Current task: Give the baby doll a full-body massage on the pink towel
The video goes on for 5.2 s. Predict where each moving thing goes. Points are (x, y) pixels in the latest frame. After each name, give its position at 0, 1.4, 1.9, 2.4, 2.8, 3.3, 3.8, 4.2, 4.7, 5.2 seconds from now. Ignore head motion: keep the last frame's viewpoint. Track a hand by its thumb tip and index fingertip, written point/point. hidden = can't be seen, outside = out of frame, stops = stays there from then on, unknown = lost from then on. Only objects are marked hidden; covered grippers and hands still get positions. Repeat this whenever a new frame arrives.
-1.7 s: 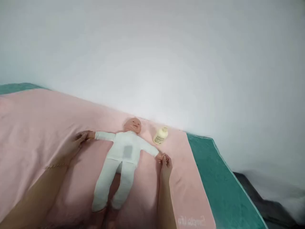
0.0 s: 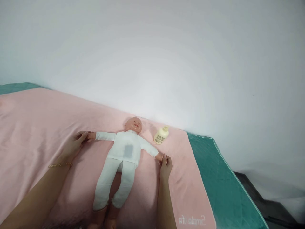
right hand: (166, 154)/(163, 156) (165, 154)/(164, 154) (164, 154)/(163, 153) (166, 155)/(163, 154) (165, 157)/(162, 156) (163, 158)/(161, 157) (161, 158)/(162, 156) (161, 157)/(161, 154) (133, 160)/(131, 151) (135, 159)/(134, 150)

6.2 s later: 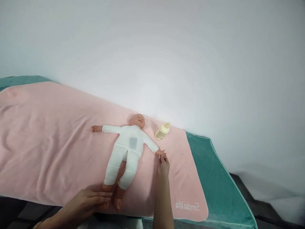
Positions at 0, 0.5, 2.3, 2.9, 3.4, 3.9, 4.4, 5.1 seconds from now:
right hand: (162, 153)/(161, 153) (157, 146)/(159, 144) (161, 147)/(163, 145) (133, 147)/(131, 139) (157, 146)/(159, 140) (162, 151)/(162, 151) (160, 148)/(163, 144) (143, 147)/(142, 141)

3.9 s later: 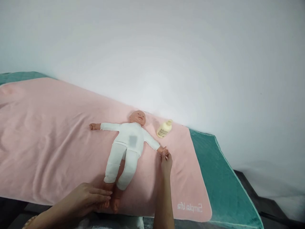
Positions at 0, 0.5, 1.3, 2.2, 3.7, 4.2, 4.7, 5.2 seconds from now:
left hand: (105, 205)/(115, 199) (99, 190)/(109, 183) (118, 154)/(122, 147) (102, 198)/(114, 192) unknown
right hand: (164, 150)/(164, 149) (162, 146)/(164, 142) (144, 146)/(143, 139) (163, 151)/(163, 151) (161, 154)/(163, 146) (160, 152)/(163, 146) (136, 149)/(133, 140) (149, 148)/(150, 140)

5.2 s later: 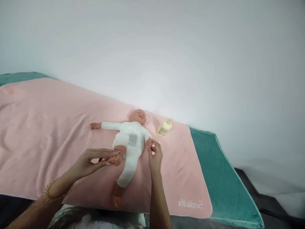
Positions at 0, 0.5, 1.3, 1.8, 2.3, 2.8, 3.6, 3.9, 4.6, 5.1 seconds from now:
left hand: (109, 160)/(115, 154) (97, 198)/(107, 190) (108, 161)/(113, 153) (106, 164)/(111, 155) (101, 203)/(114, 196) (97, 204)/(107, 197) unknown
right hand: (150, 146)/(150, 139) (163, 157)/(164, 148) (146, 145)/(145, 138) (152, 145)/(152, 139) (161, 159)/(166, 151) (111, 211)/(116, 192) (122, 203)/(119, 193) (130, 195)/(130, 183) (145, 152)/(146, 141) (132, 194)/(132, 182)

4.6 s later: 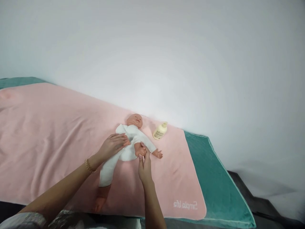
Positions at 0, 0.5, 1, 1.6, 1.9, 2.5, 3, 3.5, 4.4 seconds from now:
left hand: (125, 144)/(128, 142) (98, 125)/(97, 123) (97, 127)/(96, 126) (126, 145)/(128, 144) (119, 138)/(120, 134) unknown
right hand: (141, 153)/(143, 143) (129, 195)/(129, 183) (126, 203)/(124, 192) (137, 158)/(139, 147) (136, 167)/(137, 155) (122, 208)/(120, 196) (135, 177)/(134, 167) (139, 156)/(141, 145) (123, 199)/(121, 189)

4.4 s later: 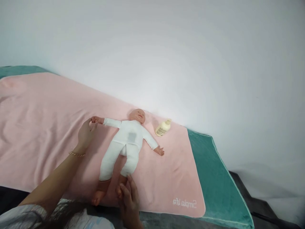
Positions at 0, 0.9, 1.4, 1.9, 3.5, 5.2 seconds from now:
left hand: (97, 122)/(93, 118) (118, 132)/(120, 127) unknown
right hand: (122, 194)/(121, 184) (138, 161)/(140, 149) (121, 200)/(122, 186) (122, 192)/(121, 181) (131, 188)/(132, 176) (126, 200)/(126, 188)

